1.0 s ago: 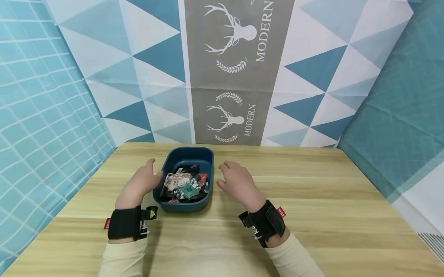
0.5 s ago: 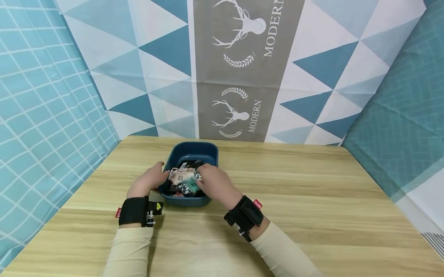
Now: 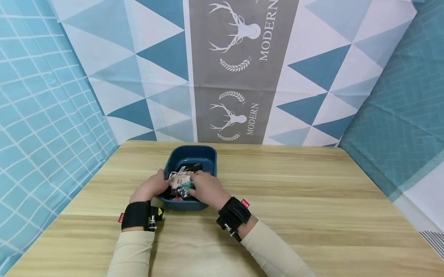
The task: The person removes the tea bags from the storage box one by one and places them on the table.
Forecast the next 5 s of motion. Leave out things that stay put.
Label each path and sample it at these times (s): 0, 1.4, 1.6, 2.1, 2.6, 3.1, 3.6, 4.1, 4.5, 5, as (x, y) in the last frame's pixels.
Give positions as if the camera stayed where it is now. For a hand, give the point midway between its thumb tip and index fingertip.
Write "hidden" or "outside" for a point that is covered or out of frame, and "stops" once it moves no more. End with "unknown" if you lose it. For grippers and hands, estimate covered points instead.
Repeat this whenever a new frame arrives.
green and black tea bag: (185, 189) (185, 185) (183, 185) (185, 181) (219, 153) (237, 152) (235, 152) (233, 153) stops
right hand: (183, 188) (177, 180) (177, 181) (183, 178) (217, 147) (236, 151) (236, 156) stops

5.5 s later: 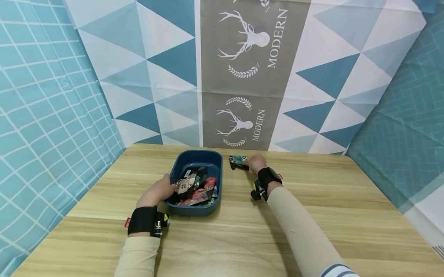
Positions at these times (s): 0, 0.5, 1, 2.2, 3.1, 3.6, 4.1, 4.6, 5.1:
beige and black tea bag: (185, 185) (185, 185) (185, 185) (184, 188) (190, 180) (205, 166) (233, 157) (258, 155) (266, 159)
right hand: (242, 164) (224, 156) (202, 158) (183, 181) (189, 176) (206, 161) (234, 153) (257, 152) (267, 156)

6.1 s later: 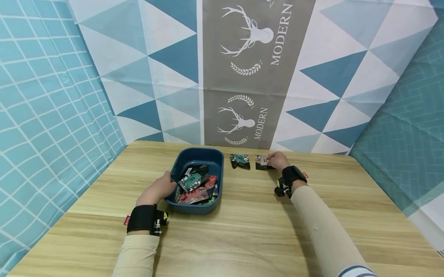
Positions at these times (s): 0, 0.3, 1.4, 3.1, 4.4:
right hand: (264, 162) (264, 163) (239, 157) (194, 173) (190, 176)

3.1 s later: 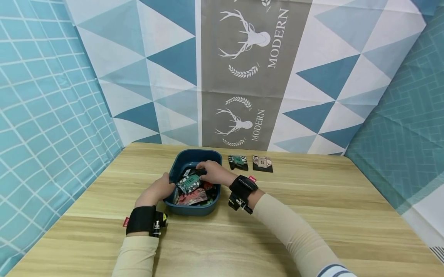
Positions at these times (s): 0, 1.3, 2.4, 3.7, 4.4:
green and black tea bag: (189, 183) (189, 183) (190, 182) (212, 158) (232, 160)
right hand: (192, 175) (188, 177) (191, 175) (214, 158) (236, 158)

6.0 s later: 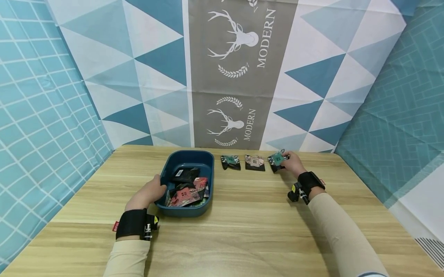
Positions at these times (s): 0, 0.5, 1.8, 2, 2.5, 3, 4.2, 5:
red and black tea bag: (185, 197) (185, 197) (185, 197) (185, 197) (185, 197) (185, 197) (182, 193) (186, 177)
right hand: (279, 160) (274, 162) (257, 162) (244, 164) (217, 166) (191, 183) (177, 192) (182, 179)

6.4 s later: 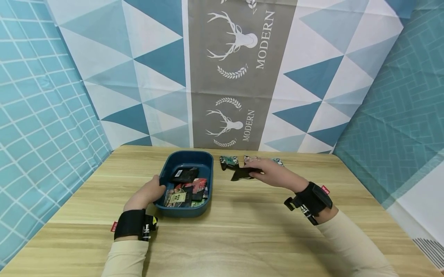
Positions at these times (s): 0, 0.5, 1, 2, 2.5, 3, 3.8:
red and black tea bag: (245, 173) (274, 172) (293, 166) (297, 167) stops
right hand: (243, 174) (272, 173) (291, 168) (297, 168) (295, 174) (287, 168) (247, 166)

